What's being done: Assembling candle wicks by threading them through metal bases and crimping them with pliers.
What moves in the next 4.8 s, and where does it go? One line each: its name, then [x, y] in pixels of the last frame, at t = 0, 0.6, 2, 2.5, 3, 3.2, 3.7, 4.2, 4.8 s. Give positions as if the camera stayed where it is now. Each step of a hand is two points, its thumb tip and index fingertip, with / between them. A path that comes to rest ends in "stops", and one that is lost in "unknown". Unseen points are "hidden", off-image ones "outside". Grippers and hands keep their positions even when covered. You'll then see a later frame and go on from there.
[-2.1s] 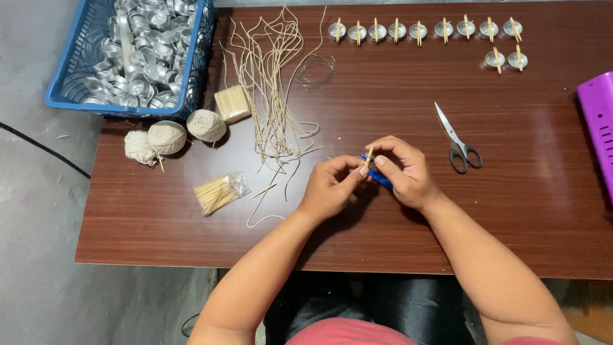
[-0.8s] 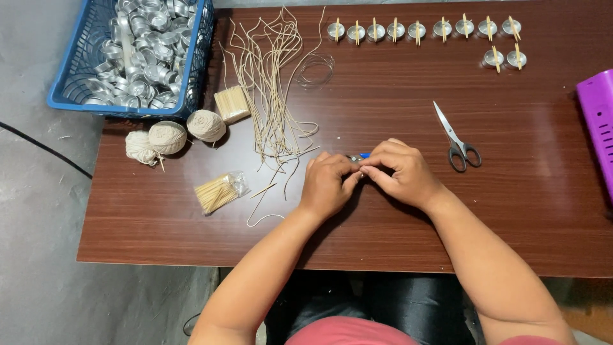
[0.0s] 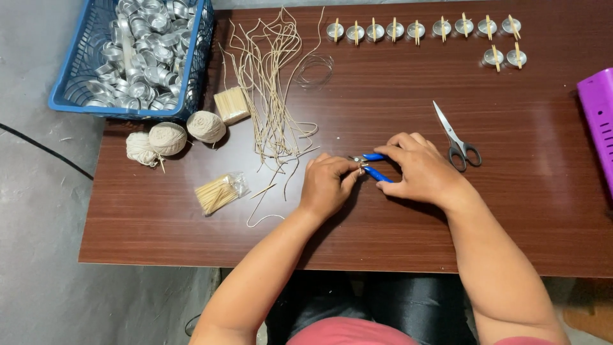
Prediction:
toothpick pair with wick: [361, 168] [360, 168] [361, 166] [361, 159] [365, 162] [368, 159] [366, 159] [364, 157] [357, 154]
blue-handled pliers: [372, 165] [367, 158] [383, 137] stops
left hand: [360, 172]/[360, 169] [359, 172]/[356, 170] [359, 170]/[360, 165] [366, 172]/[361, 153] [367, 173]/[359, 159] [365, 170]/[357, 158] [363, 171]/[356, 159] [362, 168]/[353, 159] [359, 164]/[345, 160]
right hand: [379, 187]/[378, 152] [371, 170]/[362, 145] [384, 154]/[387, 125] [378, 156]/[375, 132] [366, 163]/[361, 160] [366, 160]/[363, 160] [369, 161]/[365, 157] [365, 158]/[360, 158] [376, 151]/[373, 154]

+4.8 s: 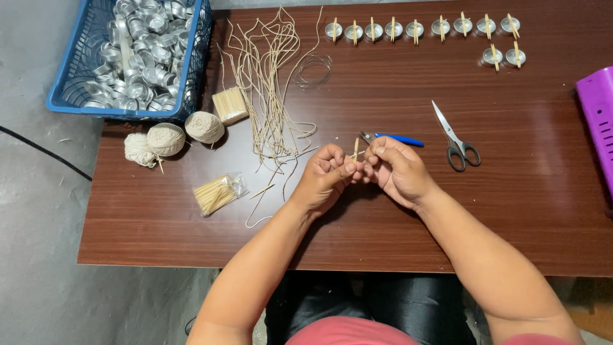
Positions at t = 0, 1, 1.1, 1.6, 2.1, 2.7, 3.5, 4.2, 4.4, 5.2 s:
toothpick pair with wick: [355, 153] [355, 148] [355, 149] [371, 135] [366, 138] [367, 138] [361, 150] [354, 154] stops
small metal candle cup: hidden hidden hidden hidden hidden outside [345, 146] [354, 152] stops
left hand: [358, 163]/[343, 160] [356, 157]/[342, 154] [358, 157]/[345, 154] [310, 138]/[309, 130] [150, 46]/[162, 26] [152, 6]/[148, 10] [349, 159]/[346, 128] [358, 165]/[333, 118] [357, 165]/[333, 117] [362, 166]/[338, 120]
right hand: [375, 150]/[372, 153] [356, 166]/[354, 166] [355, 167]/[354, 168] [370, 151]/[370, 152] [366, 155]/[368, 161] [367, 157]/[369, 159] [371, 160]/[374, 170] stops

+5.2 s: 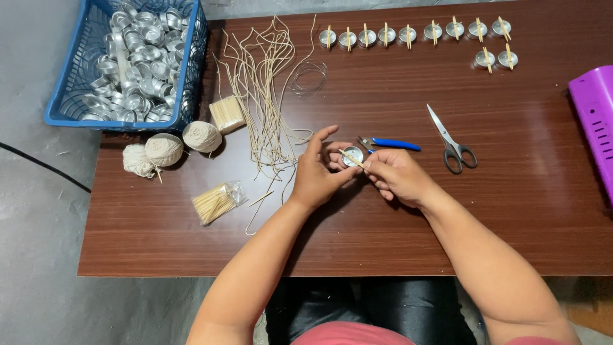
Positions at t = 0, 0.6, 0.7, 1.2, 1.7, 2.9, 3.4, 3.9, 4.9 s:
toothpick pair with wick: [351, 158] [350, 156] [351, 156] [351, 159] [351, 158] [368, 149] [440, 87] [454, 84] [458, 74]
small metal candle cup: [352, 157] [351, 156] [351, 156] [351, 157] [350, 156] [368, 146] [440, 86] [456, 85] [459, 75]
left hand: [359, 171]/[334, 126] [357, 169]/[332, 127] [358, 168]/[331, 126] [356, 169]/[330, 126] [354, 171]/[328, 126] [353, 168]/[338, 129] [352, 165]/[343, 132] stops
right hand: [366, 166]/[367, 174] [365, 164]/[366, 174] [365, 164]/[364, 171] [363, 164]/[364, 173] [365, 159]/[366, 171] [378, 144]/[379, 143] [451, 84]/[452, 85] [470, 88]/[466, 88] [451, 79]/[467, 77]

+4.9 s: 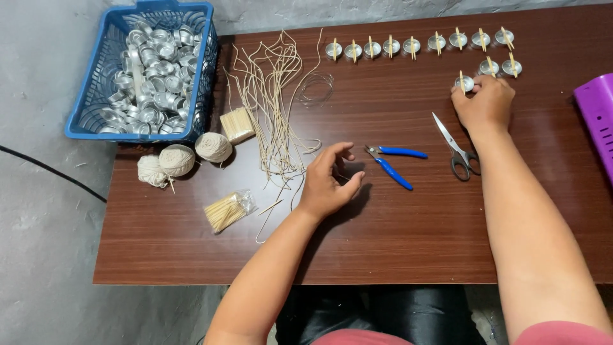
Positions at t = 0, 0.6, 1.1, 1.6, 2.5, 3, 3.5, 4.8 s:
toothpick pair with wick: [463, 83] [461, 81] [460, 81] [462, 72] stops
small metal candle cup: [464, 84] [463, 82] [463, 82] [464, 73] stops
right hand: [456, 88]/[472, 85] [457, 108]/[462, 105] [455, 111]/[455, 98] [460, 100]/[459, 85] [468, 81]/[460, 93] [475, 84]/[468, 90] [469, 85]/[464, 87] [474, 88]/[472, 95]

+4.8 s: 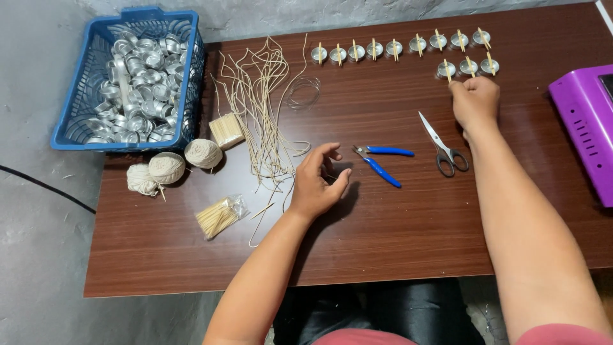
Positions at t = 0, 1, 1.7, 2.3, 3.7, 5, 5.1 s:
open plastic bag of toothpicks: [221, 217] [221, 217] [221, 217] [223, 215] [324, 255] [318, 244] [318, 245]
left hand: [347, 170]/[338, 145] [238, 221]/[239, 212] [255, 237]/[254, 233] [227, 223]/[212, 211] [322, 260]/[327, 242] [315, 254]/[313, 233] [316, 255]/[315, 233]
right hand: [456, 87]/[455, 94] [351, 192]/[350, 182] [356, 193]/[357, 189] [351, 201]/[352, 197] [334, 244]/[331, 244] [336, 226]/[333, 227] [337, 225]/[335, 224]

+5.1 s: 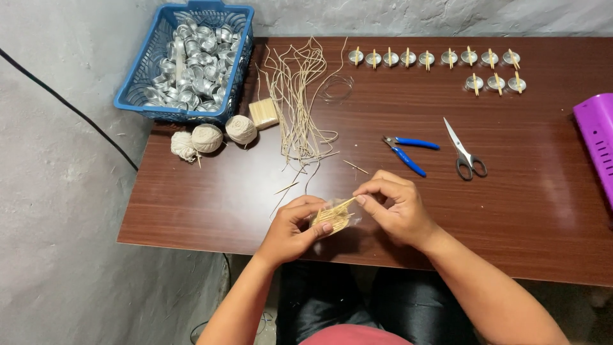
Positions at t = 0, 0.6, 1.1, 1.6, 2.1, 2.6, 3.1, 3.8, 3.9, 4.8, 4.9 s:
open plastic bag of toothpicks: [334, 218] [344, 218] [357, 226] [284, 181] [248, 178] [244, 181] stops
pair of plain toothpicks: [345, 203] [348, 206] [380, 194] [420, 164] [402, 164] [391, 180] [396, 183] [251, 184] [254, 191] [288, 218] [278, 209]
loose length of wick string: [271, 216] [271, 216] [271, 216] [271, 216] [271, 216] [271, 216] [271, 216] [271, 216] [271, 216] [281, 207] [276, 207]
left hand: [332, 227]/[333, 208] [344, 227]/[344, 210] [356, 234]/[357, 217] [280, 191]/[278, 181] [248, 186]/[238, 170] [326, 194]/[322, 175] [396, 190]/[396, 187] [249, 185]/[258, 184] [252, 194]/[263, 197] [279, 212]/[282, 220] [270, 203]/[270, 215]
right hand: [356, 197]/[355, 196] [358, 199]/[355, 201] [399, 178]/[393, 180] [423, 148]/[420, 144] [400, 165]/[391, 156] [392, 164]/[386, 166] [394, 169]/[390, 171] [354, 182]/[348, 179] [337, 179]/[335, 175] [380, 162]/[377, 159] [378, 164]/[376, 160]

